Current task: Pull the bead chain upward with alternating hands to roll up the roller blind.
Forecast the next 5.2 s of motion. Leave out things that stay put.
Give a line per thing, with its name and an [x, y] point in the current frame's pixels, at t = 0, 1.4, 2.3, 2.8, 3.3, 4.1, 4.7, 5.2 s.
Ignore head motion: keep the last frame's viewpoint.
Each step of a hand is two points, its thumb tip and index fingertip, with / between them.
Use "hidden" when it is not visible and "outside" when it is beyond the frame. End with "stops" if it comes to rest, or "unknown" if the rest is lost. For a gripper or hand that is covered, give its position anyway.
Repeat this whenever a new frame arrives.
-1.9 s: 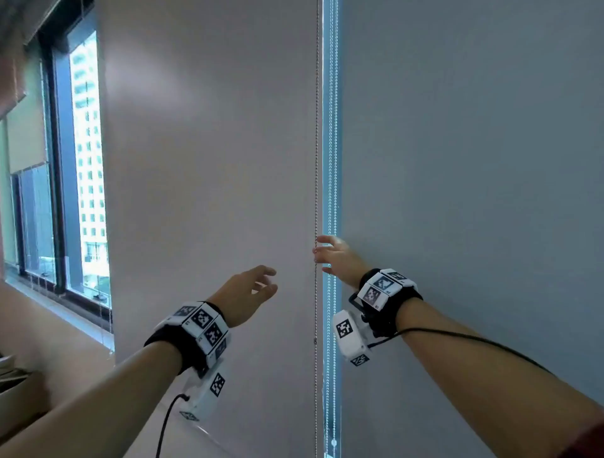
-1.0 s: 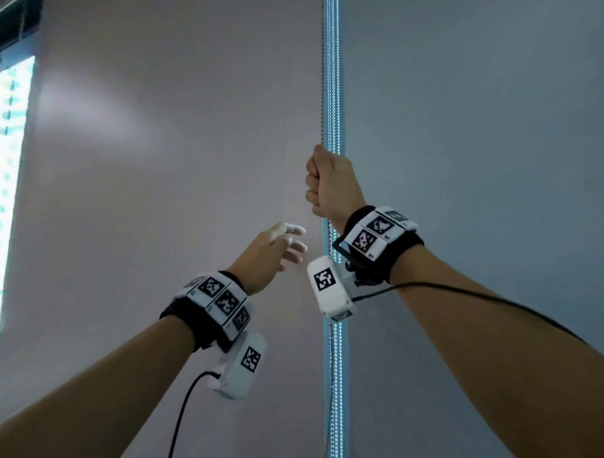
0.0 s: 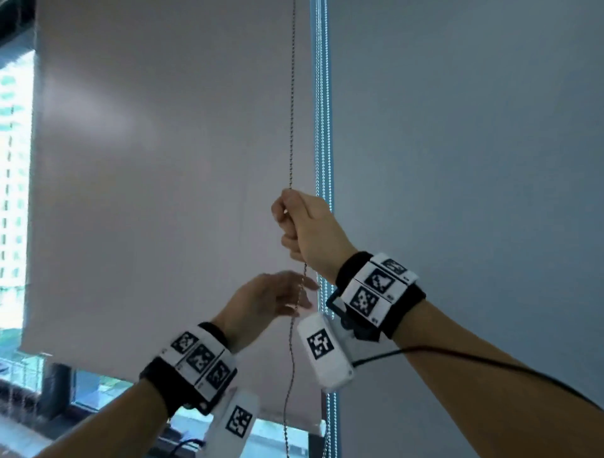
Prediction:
metal bead chain: [297, 236] [272, 204] [282, 181] [279, 158] [267, 153] [272, 155] [257, 141] [292, 146]
gray-beige roller blind: [170, 194] [178, 116] [165, 40] outside outside outside outside outside
left hand: [290, 278]/[308, 295] [272, 129]/[289, 138] [265, 115]/[290, 131] [293, 154]/[294, 173] [249, 128]/[275, 143] [281, 176]/[283, 188] [260, 76]/[277, 78] [306, 176]/[316, 194]
right hand: [285, 193]/[278, 221] [268, 249]/[262, 278] [280, 194]/[273, 218] [308, 128]/[285, 124] [267, 164]/[254, 185] [266, 101]/[252, 111] [263, 212]/[243, 213] [289, 76]/[273, 82]

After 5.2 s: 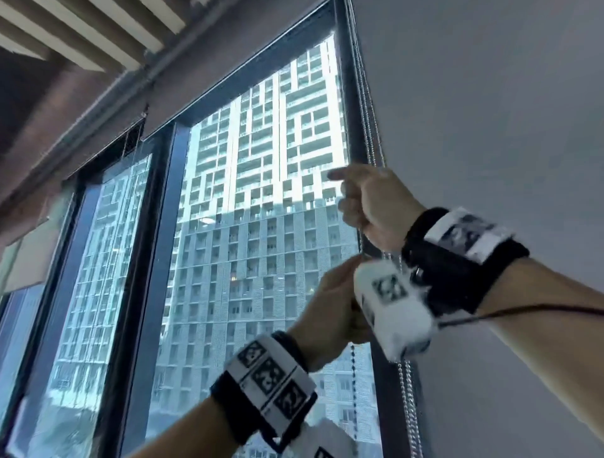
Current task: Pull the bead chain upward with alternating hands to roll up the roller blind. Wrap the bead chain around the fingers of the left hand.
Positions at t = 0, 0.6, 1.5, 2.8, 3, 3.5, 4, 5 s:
metal bead chain: [357, 236] [329, 238] [305, 263] [316, 262] [326, 262] [326, 215] [321, 212] [329, 228]
gray-beige roller blind: [226, 52] [137, 117] stops
left hand: [377, 268]/[390, 287] [321, 166]/[346, 176] [306, 207]/[322, 212] [343, 227]/[321, 262] [324, 272]/[274, 287] [255, 130]/[350, 166] [257, 117]/[325, 143] [290, 96]/[325, 155]
right hand: [346, 169]/[332, 176] [326, 287]/[326, 323] [365, 257]/[360, 246] [309, 255]/[315, 276] [335, 263]/[338, 284] [332, 194]/[332, 211] [311, 199]/[327, 220] [295, 177]/[299, 173]

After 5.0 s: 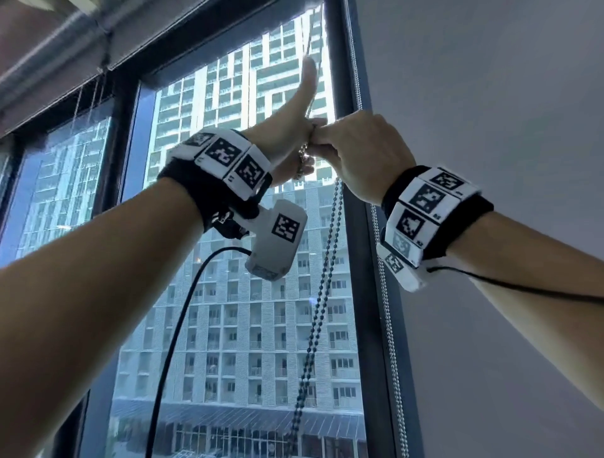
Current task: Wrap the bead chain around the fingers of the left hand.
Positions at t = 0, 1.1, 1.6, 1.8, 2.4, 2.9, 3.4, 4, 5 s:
metal bead chain: [335, 203] [343, 220] [350, 220] [351, 220] [346, 217] [348, 177] [350, 171] [354, 207] [354, 231]
left hand: [314, 52]/[332, 126] [381, 91]/[367, 175] [376, 93]/[374, 150] [375, 92]/[364, 176] [375, 90]/[368, 153] [370, 94]/[368, 118] [379, 62]/[377, 159] [388, 58]/[371, 83] [384, 81]/[368, 98]
right hand: [304, 146]/[305, 143] [326, 163]/[335, 158] [319, 167]/[335, 168] [327, 174]/[328, 175] [323, 175]/[326, 177] [334, 179]/[337, 193] [337, 155]/[334, 160] [330, 156]/[342, 165] [330, 171]/[332, 189]

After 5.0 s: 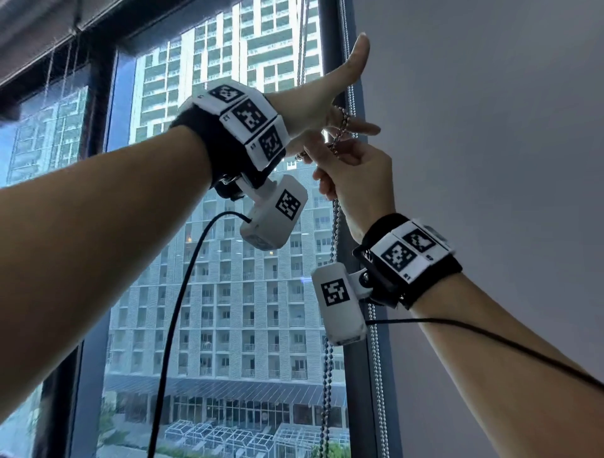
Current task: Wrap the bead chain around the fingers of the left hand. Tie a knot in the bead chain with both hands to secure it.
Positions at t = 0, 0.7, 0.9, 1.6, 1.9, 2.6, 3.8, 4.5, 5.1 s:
metal bead chain: [336, 203] [327, 197] [325, 196] [305, 193] [297, 197] [279, 202] [300, 207] [303, 191] [282, 190]
left hand: [367, 40]/[353, 62] [346, 43]/[355, 89] [338, 32]/[350, 84] [329, 140]/[347, 131] [316, 155]/[330, 164] [261, 159]/[296, 143] [279, 138]/[298, 147] [269, 139]/[265, 145] [253, 137]/[245, 139]
right hand: [312, 140]/[315, 160] [323, 149]/[316, 149] [323, 146]/[317, 146] [330, 145]/[331, 148] [330, 150]/[319, 154] [303, 248]/[304, 274] [307, 159]/[296, 183] [335, 145]/[320, 160] [311, 226]/[311, 244]

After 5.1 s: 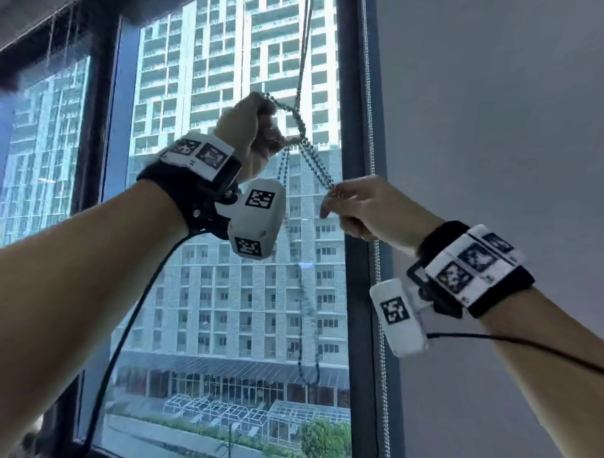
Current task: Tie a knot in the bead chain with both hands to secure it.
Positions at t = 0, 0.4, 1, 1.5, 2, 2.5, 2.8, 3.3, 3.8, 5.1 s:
metal bead chain: [300, 165] [306, 175] [298, 188] [299, 186] [298, 204] [308, 211] [313, 219] [313, 246] [336, 255] [345, 268]
left hand: [272, 110]/[264, 111] [290, 120]/[289, 125] [287, 129]/[291, 135] [288, 127]/[299, 138] [288, 151]/[293, 155] [294, 163]/[299, 166] [299, 179]/[302, 178] [314, 229]/[313, 228] [309, 227]/[322, 233] [327, 227]/[342, 245]
right hand: [329, 202]/[328, 221] [312, 293]/[316, 301] [287, 285]/[294, 325] [292, 330]/[308, 332] [282, 316]/[294, 347] [301, 197]/[301, 205] [304, 216]/[300, 226] [308, 248]/[303, 262] [336, 235]/[316, 260] [335, 267]/[324, 279]

